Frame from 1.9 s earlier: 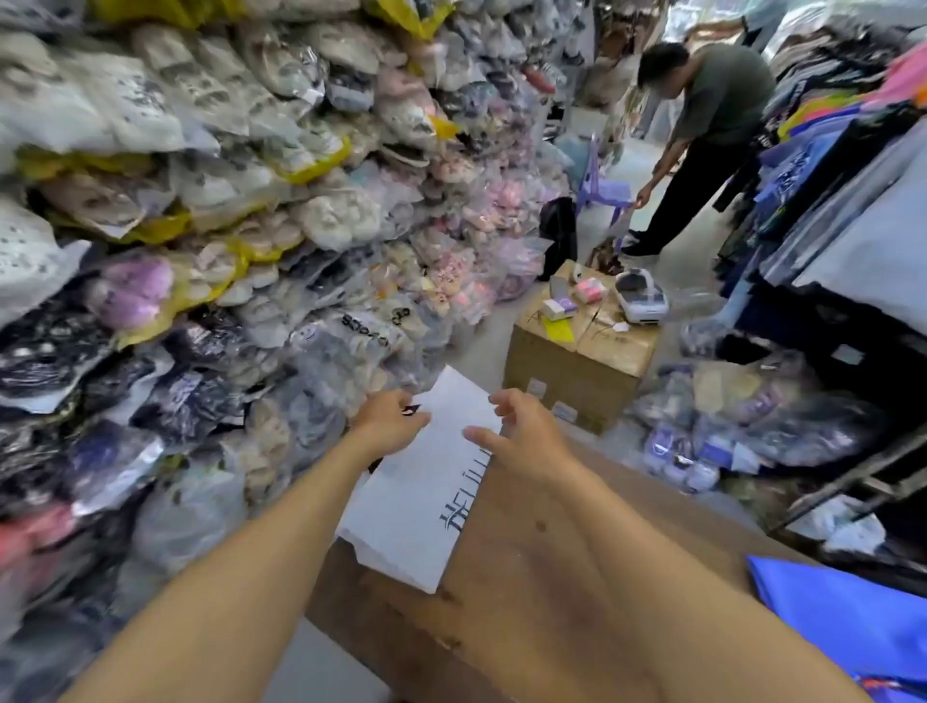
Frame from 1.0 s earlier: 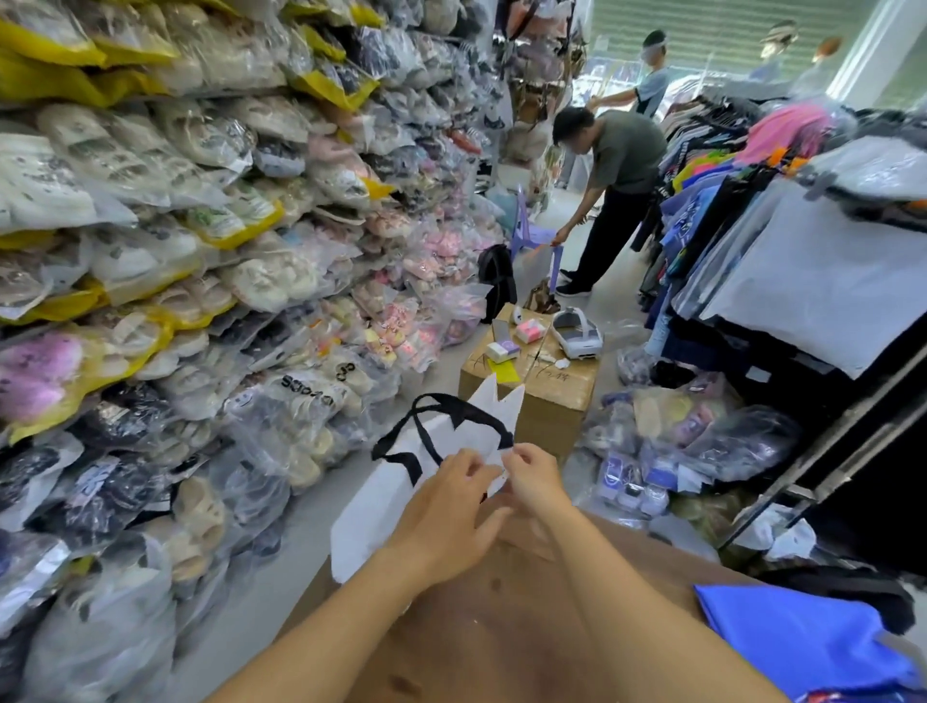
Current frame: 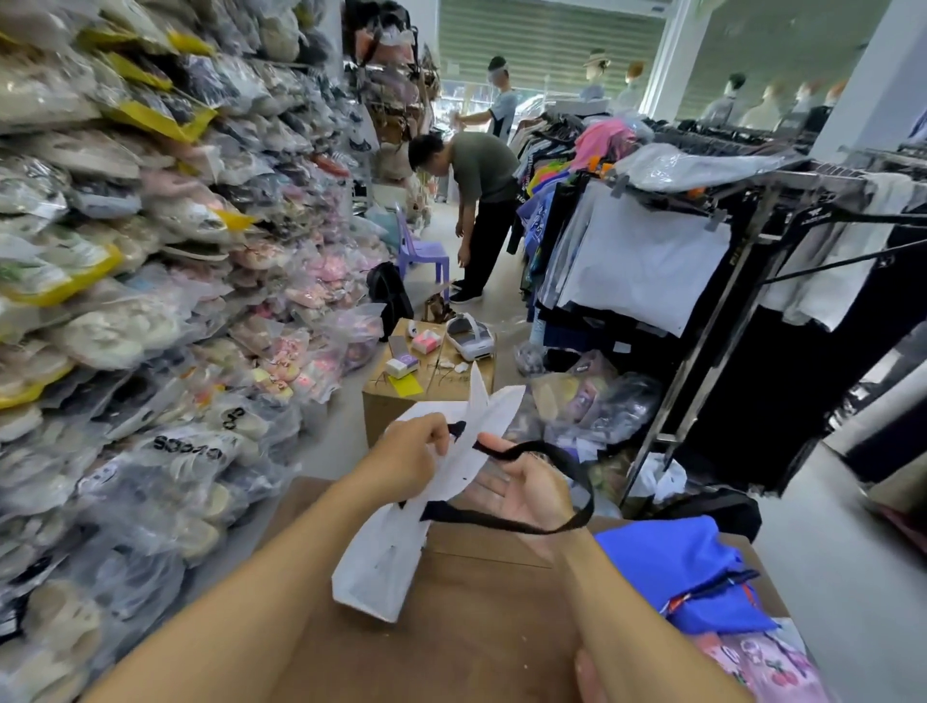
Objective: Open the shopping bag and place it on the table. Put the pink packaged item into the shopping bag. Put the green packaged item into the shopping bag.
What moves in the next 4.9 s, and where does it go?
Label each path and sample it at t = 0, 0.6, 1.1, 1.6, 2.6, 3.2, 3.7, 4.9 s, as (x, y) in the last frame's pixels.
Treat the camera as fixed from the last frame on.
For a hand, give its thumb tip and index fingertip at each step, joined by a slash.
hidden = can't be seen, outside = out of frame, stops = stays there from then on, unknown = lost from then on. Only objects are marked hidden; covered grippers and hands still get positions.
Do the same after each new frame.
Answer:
white shopping bag with black handles: (413, 507) (400, 439) (483, 509) (474, 535) (443, 536) (487, 542) (483, 557) (485, 539)
pink packaged item: (587, 677) (587, 677) (587, 677) (620, 677) (407, 536) hidden hidden hidden
green packaged item: hidden hidden outside outside outside outside (644, 649) hidden
blue cloth: (684, 573) (684, 573) (684, 573) (684, 573) (684, 573) (684, 573) (684, 573) (657, 563)
left hand: (415, 452)/(442, 451) (318, 378)/(348, 317) (490, 467)/(500, 401) (508, 516)/(532, 454) (424, 472)/(457, 401) (526, 488)/(532, 426) (502, 499)/(529, 439) (521, 468)/(513, 418)
right hand: (497, 471)/(472, 442) (509, 495)/(514, 492) (595, 547)/(590, 541) outside/(626, 649) (394, 514)/(402, 476) outside/(647, 666) (645, 672)/(661, 633) (706, 539)/(697, 569)

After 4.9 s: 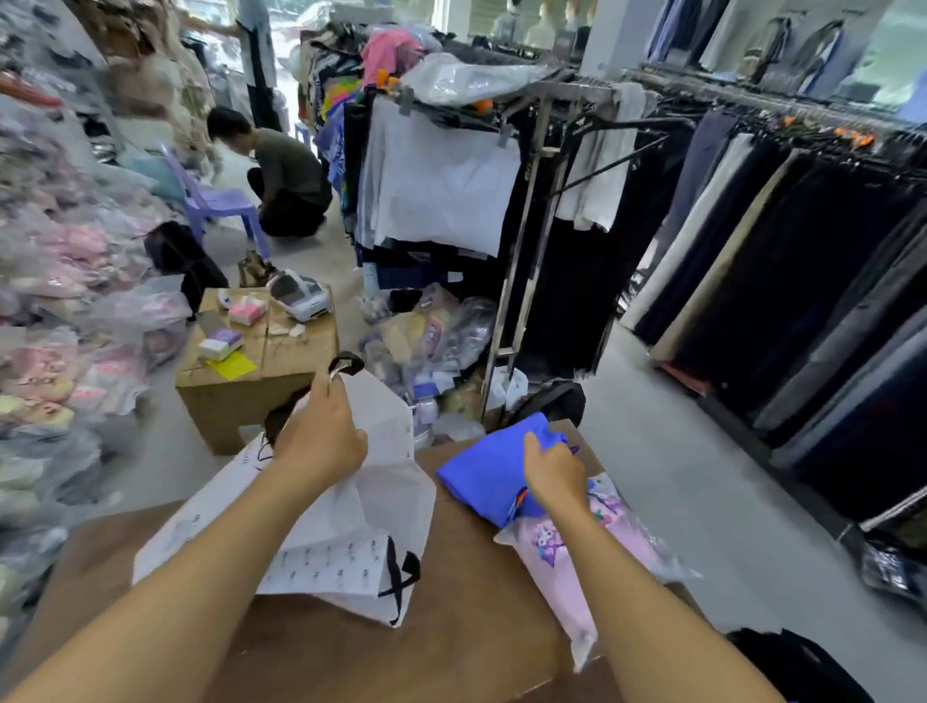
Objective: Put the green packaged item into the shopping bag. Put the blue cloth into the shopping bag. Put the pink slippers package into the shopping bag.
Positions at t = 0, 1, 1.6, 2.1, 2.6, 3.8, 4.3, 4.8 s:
white shopping bag with black handles: (326, 515) (341, 513) (311, 531) (293, 547) (306, 565) (313, 552) (308, 556) (297, 566)
blue cloth: (503, 468) (467, 469) (494, 462) (289, 487) (342, 540) stops
pink slippers package: (591, 551) (591, 551) (591, 551) (591, 551) (591, 551) (503, 554) (464, 465) (286, 561)
left hand: (349, 429)/(332, 379) (351, 448)/(346, 388) (322, 447)/(325, 382) (279, 487)/(300, 394) (355, 469)/(367, 408) (361, 461)/(365, 426) (329, 453)/(341, 400) (287, 470)/(317, 400)
right hand: (532, 437)/(531, 464) (466, 471)/(471, 460) (508, 446)/(467, 423) (292, 506)/(284, 496) (381, 484)/(389, 482) (496, 522)/(550, 506) (488, 441)/(499, 398) (279, 494)/(298, 461)

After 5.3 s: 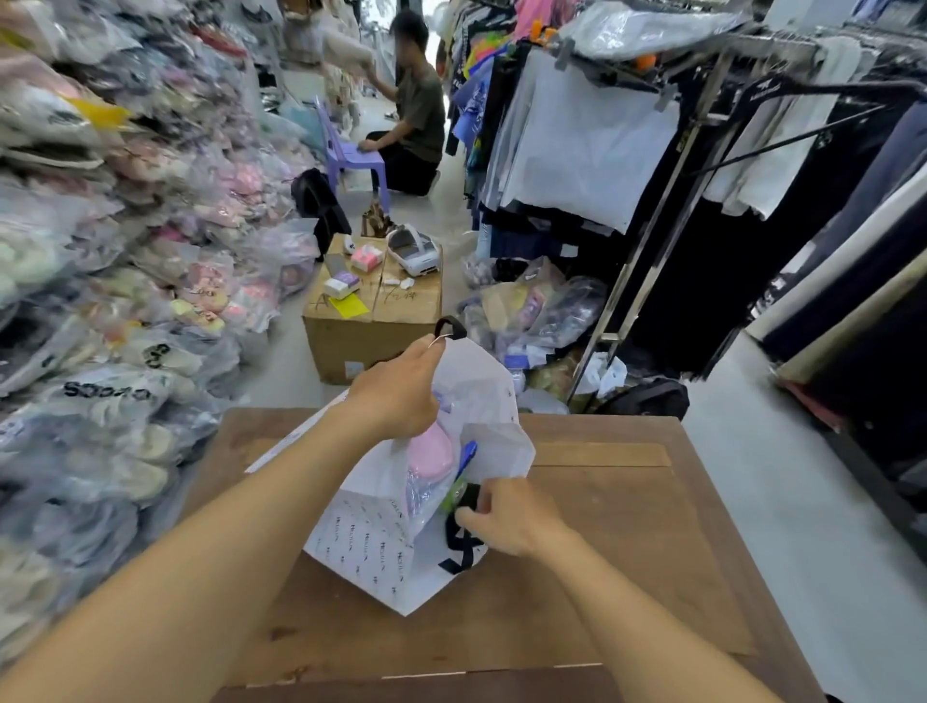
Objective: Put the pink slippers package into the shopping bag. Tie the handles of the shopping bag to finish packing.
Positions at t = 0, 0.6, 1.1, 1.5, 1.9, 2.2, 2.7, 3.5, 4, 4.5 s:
white shopping bag with black handles: (406, 486) (383, 423) (407, 412) (357, 429) (409, 420) (418, 423) (394, 430) (415, 450) (418, 447) (400, 447)
left hand: (429, 388)/(443, 331) (375, 338)/(387, 295) (333, 313)/(339, 308) (342, 353)/(354, 285) (355, 183)/(412, 176) (389, 186)/(411, 144) (358, 240)/(378, 264) (409, 236)/(434, 261) (421, 267)/(437, 241) (389, 267)/(394, 294)
right hand: (459, 509)/(490, 519) (479, 328)/(490, 337) (444, 226)/(437, 211) (439, 205)/(436, 184) (360, 288)/(375, 213) (379, 224)/(393, 196) (422, 193)/(426, 189) (429, 304)/(426, 278) (423, 250)/(405, 249) (422, 292)/(396, 263)

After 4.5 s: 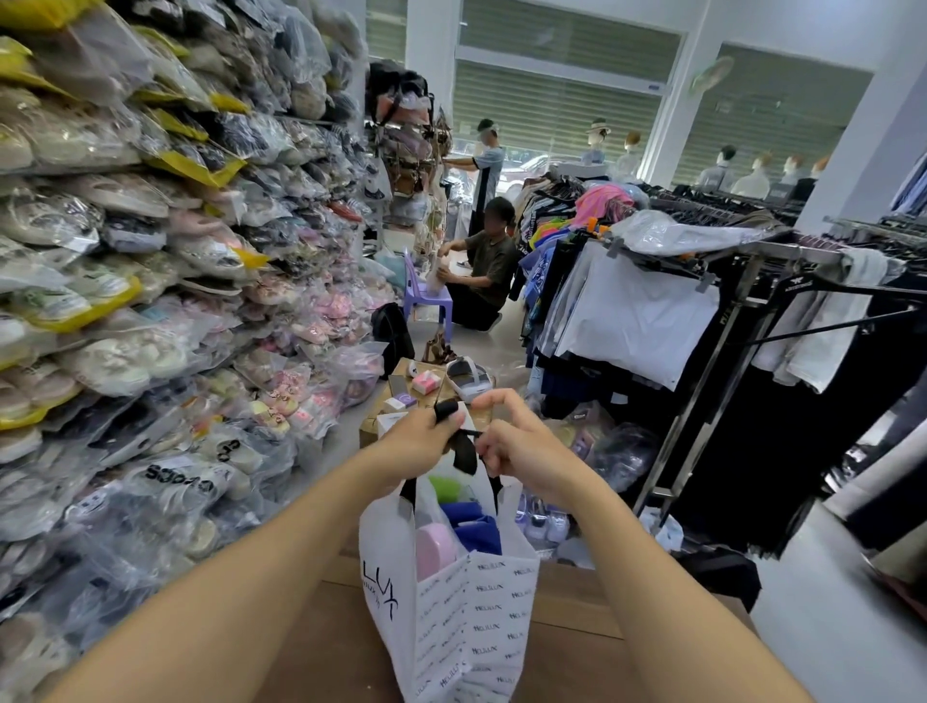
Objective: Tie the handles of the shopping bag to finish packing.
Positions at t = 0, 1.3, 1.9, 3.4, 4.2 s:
white shopping bag with black handles: (449, 580) (455, 573) (463, 572) (460, 570) (470, 575)
left hand: (462, 412)/(462, 434) (432, 439)/(402, 434) (467, 395)/(466, 420) (452, 461)/(471, 461) (464, 465)/(471, 484)
right hand: (486, 436)/(468, 410) (514, 482)/(525, 491) (483, 446)/(487, 458) (485, 462)/(483, 472) (494, 452)/(491, 455)

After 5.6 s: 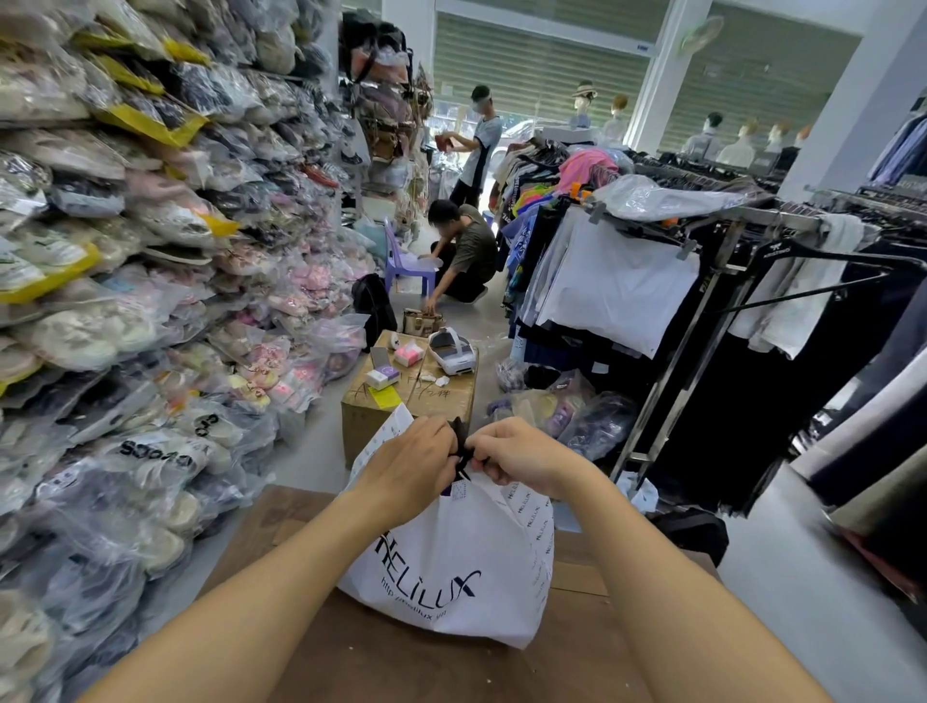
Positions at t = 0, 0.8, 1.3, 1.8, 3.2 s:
white shopping bag with black handles: (452, 551) (439, 549) (425, 542) (428, 536) (454, 529)
left hand: (458, 451)/(449, 452) (439, 459)/(432, 450) (395, 481)/(382, 399) (406, 460)/(376, 463) (401, 480)/(383, 462)
right hand: (477, 452)/(475, 469) (495, 445)/(483, 452) (497, 568)/(543, 551) (495, 545)/(515, 518) (543, 540)/(557, 531)

